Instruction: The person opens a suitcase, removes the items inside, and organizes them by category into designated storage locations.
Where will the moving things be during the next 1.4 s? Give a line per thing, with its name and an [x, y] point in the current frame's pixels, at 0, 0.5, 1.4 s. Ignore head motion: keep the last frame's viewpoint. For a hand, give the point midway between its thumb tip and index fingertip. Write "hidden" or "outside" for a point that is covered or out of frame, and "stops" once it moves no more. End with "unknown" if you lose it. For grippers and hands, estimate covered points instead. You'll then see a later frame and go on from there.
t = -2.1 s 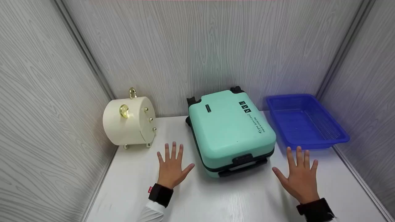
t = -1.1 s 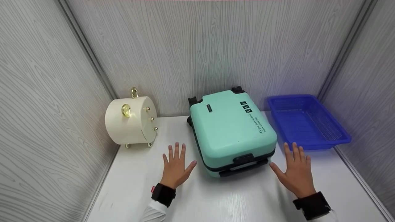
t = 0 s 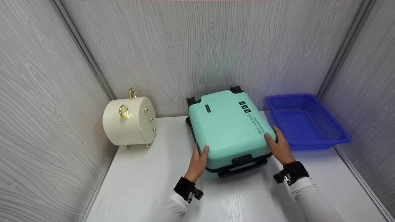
right hand: [268, 126] [265, 125] [264, 137]

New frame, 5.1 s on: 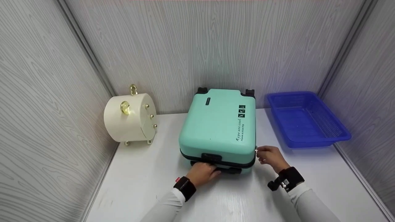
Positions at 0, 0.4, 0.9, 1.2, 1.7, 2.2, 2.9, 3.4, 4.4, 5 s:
left hand: [213, 169] [214, 168] [213, 168] [214, 169] [220, 167] [224, 167] [227, 169] [221, 167] [184, 160] [183, 146]
right hand: [253, 148] [256, 152] [255, 164] [247, 170] [234, 169] [229, 168] [230, 139] [229, 140] unknown

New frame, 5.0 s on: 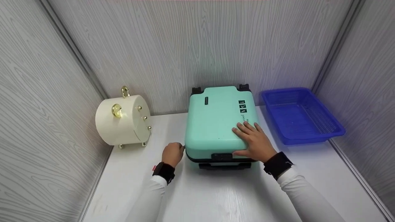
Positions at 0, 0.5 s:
left hand: [181, 147] [183, 130]
right hand: [231, 138] [240, 131]

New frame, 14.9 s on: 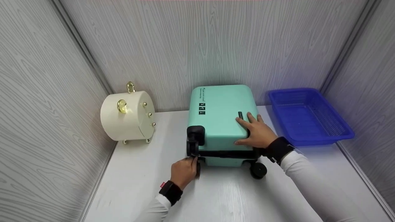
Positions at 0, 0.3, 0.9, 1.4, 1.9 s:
left hand: [193, 161] [184, 158] [179, 142] [183, 116] [193, 114]
right hand: [234, 127] [234, 128] [234, 128] [250, 112] [252, 119]

